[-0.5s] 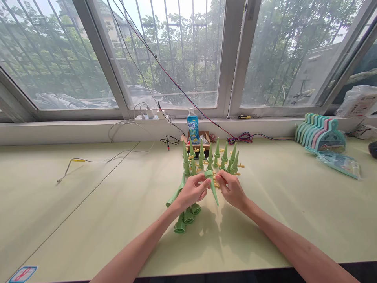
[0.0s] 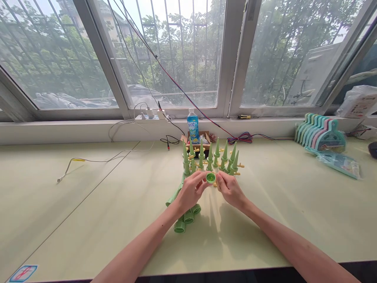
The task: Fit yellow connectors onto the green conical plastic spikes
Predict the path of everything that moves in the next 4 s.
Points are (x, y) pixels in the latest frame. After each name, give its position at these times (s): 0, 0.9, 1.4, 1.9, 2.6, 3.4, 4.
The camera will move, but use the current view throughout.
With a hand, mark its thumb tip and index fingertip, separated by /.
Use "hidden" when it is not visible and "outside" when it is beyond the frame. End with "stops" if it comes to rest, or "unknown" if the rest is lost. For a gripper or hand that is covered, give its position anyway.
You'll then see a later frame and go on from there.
green conical plastic spike: (211, 178) (209, 180) (209, 176) (210, 175) (211, 185) stops
left hand: (210, 182)/(214, 176) (210, 176)/(208, 185) (210, 181)/(210, 183) (208, 178)/(209, 173) (211, 179)/(207, 189) (214, 181)/(210, 183) (211, 178)/(207, 186)

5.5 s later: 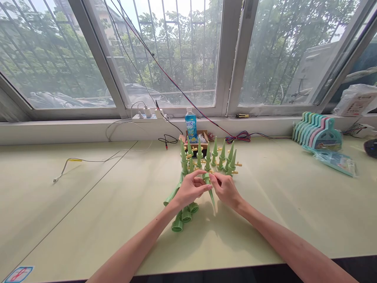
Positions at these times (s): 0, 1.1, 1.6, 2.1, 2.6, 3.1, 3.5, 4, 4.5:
green conical plastic spike: (210, 189) (201, 188) stops
left hand: (213, 185)/(209, 175) (204, 183)/(200, 173) (203, 183)/(201, 175) (202, 178)/(204, 176) (203, 179)/(203, 179) (204, 182)/(205, 181) (206, 183)/(207, 184) (202, 179)/(206, 183) (203, 179)/(206, 181)
right hand: (210, 175)/(219, 186) (214, 174)/(217, 181) (210, 181)/(208, 179) (205, 184)/(202, 171) (209, 182)/(203, 177) (209, 176)/(204, 177) (208, 177)/(207, 178) stops

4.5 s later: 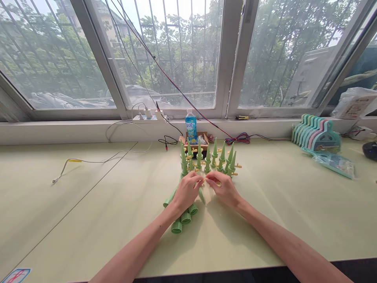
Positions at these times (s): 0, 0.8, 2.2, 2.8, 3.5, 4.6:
green conical plastic spike: (200, 192) (200, 191) (201, 187) (201, 185) (202, 186) (201, 182)
left hand: (203, 181)/(205, 183) (203, 188)/(202, 177) (203, 187)/(203, 178) (204, 187)/(204, 177) (204, 189)/(204, 176) (204, 184)/(202, 174)
right hand: (208, 179)/(206, 181) (211, 177)/(208, 178) (210, 180)/(210, 183) (208, 182)/(207, 183) (208, 182)/(206, 185) (209, 179)/(212, 186)

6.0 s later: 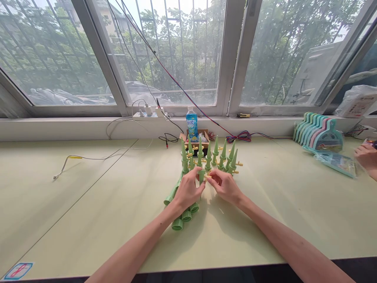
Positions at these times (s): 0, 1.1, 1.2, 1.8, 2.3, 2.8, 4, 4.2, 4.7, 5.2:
right hand: (209, 178)/(210, 180) (209, 178)/(210, 180) (210, 176)/(211, 183) (210, 177)/(212, 182) (209, 178)/(212, 180) (211, 174)/(216, 185) (211, 176)/(215, 184) (212, 175)/(218, 185) (210, 177)/(211, 181) (211, 176)/(213, 183)

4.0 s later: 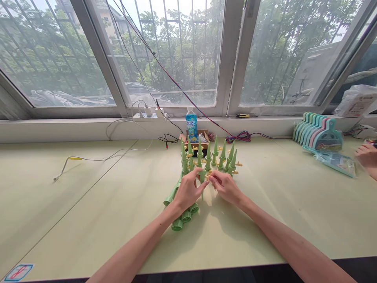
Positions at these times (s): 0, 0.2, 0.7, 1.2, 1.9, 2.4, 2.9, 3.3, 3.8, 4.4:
green conical plastic spike: (202, 180) (203, 180) (202, 180) (203, 180) (203, 181) (206, 181) (207, 177) (204, 173) (209, 168) (195, 147)
yellow plastic connector: (207, 176) (208, 176) (207, 176) (208, 176) (208, 176) (210, 176) (212, 177) (208, 176) (206, 172) (192, 150)
left hand: (208, 181)/(205, 172) (209, 182)/(205, 172) (208, 180)/(205, 171) (208, 182)/(205, 172) (208, 182)/(205, 174) (206, 178)/(206, 168) (207, 179)/(209, 176) (205, 178)/(201, 182) (202, 176)/(197, 182) (191, 153)/(187, 156)
right hand: (211, 177)/(215, 184) (211, 176)/(218, 186) (210, 178)/(211, 181) (211, 176)/(213, 183) (211, 175)/(216, 185) (212, 171)/(219, 183) (214, 169)/(219, 184) (214, 169)/(220, 183) (212, 170)/(217, 184) (212, 171)/(217, 185)

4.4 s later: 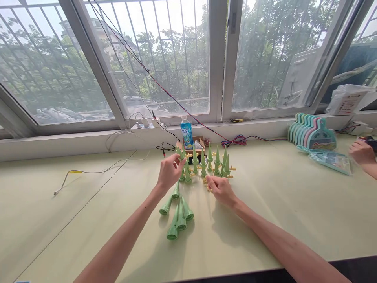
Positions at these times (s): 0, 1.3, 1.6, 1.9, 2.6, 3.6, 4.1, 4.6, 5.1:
green conical plastic spike: (182, 157) (178, 159) (175, 166) stops
green conical plastic spike: (176, 191) (176, 191) (176, 191) (176, 191) (178, 190) (191, 188) (193, 190) stops
left hand: (186, 160)/(183, 163) (189, 168)/(188, 169) (186, 170)/(185, 171) (182, 176)/(179, 184) (180, 187)/(178, 187) (194, 185)/(192, 186) (196, 187)/(198, 184) stops
right hand: (208, 177)/(214, 191) (207, 178)/(212, 192) (208, 178)/(213, 190) (209, 178)/(214, 187) (212, 179)/(210, 182) (212, 184)/(207, 181) stops

